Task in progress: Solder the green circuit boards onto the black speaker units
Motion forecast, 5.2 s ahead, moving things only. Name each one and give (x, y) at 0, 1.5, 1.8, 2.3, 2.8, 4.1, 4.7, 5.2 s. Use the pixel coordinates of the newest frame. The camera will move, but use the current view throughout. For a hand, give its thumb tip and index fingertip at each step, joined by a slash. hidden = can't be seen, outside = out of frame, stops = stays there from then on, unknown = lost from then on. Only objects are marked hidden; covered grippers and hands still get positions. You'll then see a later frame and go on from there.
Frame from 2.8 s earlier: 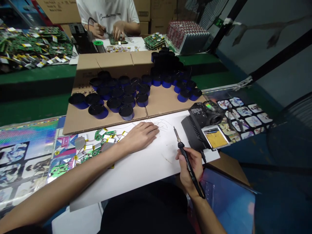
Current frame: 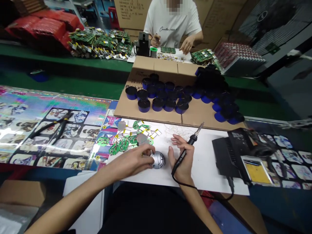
black soldering iron: (187, 150) (200, 152) (208, 158) (194, 159) (202, 161) (182, 152) (181, 149) (183, 152)
black and blue speaker unit: (157, 159) (163, 155) (163, 155) (162, 153) (171, 152) (161, 150) stops
green circuit board with battery: hidden (176, 144) (180, 150) (173, 152) (181, 151) (162, 152) stops
left hand: (151, 163)/(152, 163) (175, 140)/(178, 138) (169, 141)/(169, 138) (166, 159)/(164, 153) (167, 154)/(169, 154) (161, 152)/(160, 152) (162, 152)/(160, 154) (156, 157)/(157, 158)
right hand: (170, 148)/(177, 148) (179, 154)/(186, 147) (185, 157)/(192, 156) (175, 162)/(181, 157) (180, 162)/(190, 157) (166, 158)/(169, 154) (164, 151)/(172, 150) (167, 163)/(168, 159)

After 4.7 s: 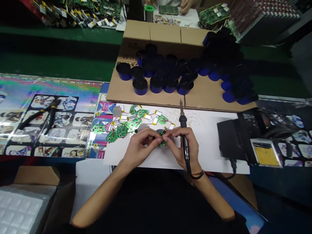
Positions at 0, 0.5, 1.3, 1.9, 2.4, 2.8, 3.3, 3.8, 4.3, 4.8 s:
black soldering iron: (184, 135) (186, 138) (206, 146) (198, 152) (196, 153) (196, 153) (179, 144) (178, 141) (178, 141) (176, 141)
left hand: (162, 139)/(161, 140) (157, 143)/(158, 144) (155, 141)/(156, 143) (155, 140)/(156, 143) (155, 140)/(156, 143) (155, 140)/(156, 142) (156, 140)/(157, 142) (156, 140)/(157, 142) stops
right hand: (165, 138)/(173, 136) (168, 149)/(170, 146) (197, 144)/(197, 136) (184, 150)/(186, 148) (182, 150)/(184, 148) (184, 150)/(186, 148) (168, 148)/(167, 142) (161, 146)/(164, 140) (162, 146)/(164, 139) (161, 144)/(162, 139)

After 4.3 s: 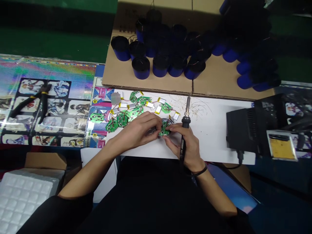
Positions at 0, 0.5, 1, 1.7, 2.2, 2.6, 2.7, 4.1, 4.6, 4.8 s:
black soldering iron: (185, 132) (182, 132) (184, 134) (209, 172) (203, 169) (202, 169) (202, 169) (192, 120) (182, 131) (174, 128)
black and blue speaker unit: (165, 126) (167, 126) (166, 126) (167, 126) (166, 125) (166, 125) (166, 125) (158, 123) (64, 29) (60, 27)
green circuit board with battery: (165, 129) (166, 129) (167, 128) (169, 128) (168, 127) (168, 127) (168, 127) (159, 125) (74, 36) (72, 34)
green circuit board with battery: (166, 108) (166, 108) (166, 108) (166, 108) (166, 108) (166, 108) (166, 108) (166, 108) (166, 108) (157, 125)
left hand: (160, 131)/(160, 133) (161, 133)/(162, 132) (162, 134)/(165, 134) (164, 132)/(164, 134) (164, 132)/(163, 134) (164, 131)/(164, 135) (163, 132)/(164, 134) (154, 131)/(150, 120) (89, 47)/(70, 31) (113, 53)/(103, 25)
right hand: (166, 137)/(169, 130) (165, 134)/(166, 130) (167, 137)/(168, 131) (194, 162)/(197, 156) (188, 157)/(189, 155) (188, 157)/(190, 154) (187, 157)/(188, 155) (177, 121)/(180, 117) (171, 133)/(170, 127) (165, 129)/(164, 126)

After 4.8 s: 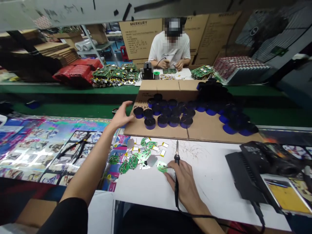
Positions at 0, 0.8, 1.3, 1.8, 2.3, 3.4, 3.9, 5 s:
black soldering iron: (177, 171) (206, 170) (206, 171) (210, 172) (201, 177) (190, 168) (189, 173) (190, 175)
black and blue speaker unit: (138, 112) (169, 171) (170, 171) (170, 171) (173, 168) (170, 166) stops
green circuit board with battery: (116, 113) (112, 122) stops
green circuit board with battery: (162, 167) (183, 173) (176, 159) (190, 167) (183, 172) (172, 171) (171, 171) (170, 169)
left hand: (134, 116)/(131, 104) (173, 184)/(176, 162) (175, 158)/(173, 152) (179, 178)/(169, 152) (173, 179)/(177, 160) (171, 170)/(170, 170) (169, 168)/(169, 169) (167, 172)/(167, 172)
right hand: (169, 172)/(168, 168) (189, 168)/(191, 164) (188, 171)/(189, 166) (188, 176)/(196, 165) (185, 182)/(186, 168) (172, 168)/(178, 161) (173, 171)/(178, 167) (177, 174)/(177, 169)

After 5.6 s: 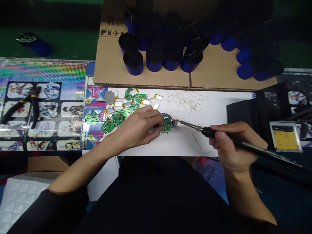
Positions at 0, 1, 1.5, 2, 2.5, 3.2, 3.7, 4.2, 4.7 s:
black soldering iron: (229, 140) (209, 143) (209, 144) (235, 136) (183, 131) (188, 132) (222, 159) (206, 166) (206, 167)
green circuit board with battery: (166, 124) (165, 123) (165, 124) (165, 124) (166, 124) (168, 127) (171, 126) (173, 127) (173, 126)
left hand: (160, 125)/(162, 130) (159, 125)/(161, 130) (159, 125)/(161, 130) (159, 126)/(160, 130) (162, 128)/(161, 129) (165, 132)/(165, 131) (164, 129)/(163, 130) stops
right hand: (210, 131)/(212, 127) (190, 138)/(193, 136) (189, 137)/(193, 137) (229, 132)/(231, 124) (166, 130)/(169, 124) (170, 135)/(173, 128) (217, 157)/(219, 145) (192, 157)/(194, 152) (193, 157)/(194, 153)

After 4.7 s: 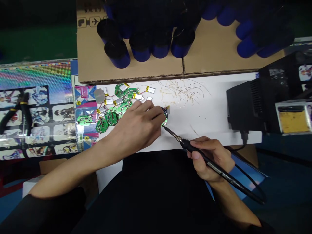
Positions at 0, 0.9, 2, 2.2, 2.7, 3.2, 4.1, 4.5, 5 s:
black soldering iron: (204, 159) (222, 159) (212, 136) (199, 133) (154, 117) (215, 118) (206, 123) (191, 126) (182, 130)
black and blue speaker unit: (161, 115) (162, 115) (129, 105) (49, 49) (28, 33) stops
black and blue speaker unit: (117, 53) (117, 53) (117, 53) (117, 53) (117, 53) (148, 108) (156, 123) (157, 119) (165, 118)
green circuit board with battery: (164, 120) (165, 119) (121, 101) (31, 37) (22, 28) (11, 17) stops
green circuit board with battery: hidden hidden hidden (135, 113) (137, 109) (182, 112) (172, 114) (167, 119) (163, 119)
left hand: (158, 123)/(159, 125) (159, 122)/(158, 124) (125, 115)/(113, 105) (67, 58)/(32, 52) (75, 41)/(67, 33) (145, 116)/(137, 111) (149, 128)/(158, 109) (163, 125)/(163, 108) (160, 121)/(160, 121)
right hand: (190, 150)/(191, 145) (211, 149)/(213, 144) (206, 129)/(206, 120) (187, 124)/(181, 116) (146, 114)/(141, 113) (190, 114)/(199, 110) (183, 122)/(188, 119) (172, 131)/(171, 131) (168, 135)/(164, 134)

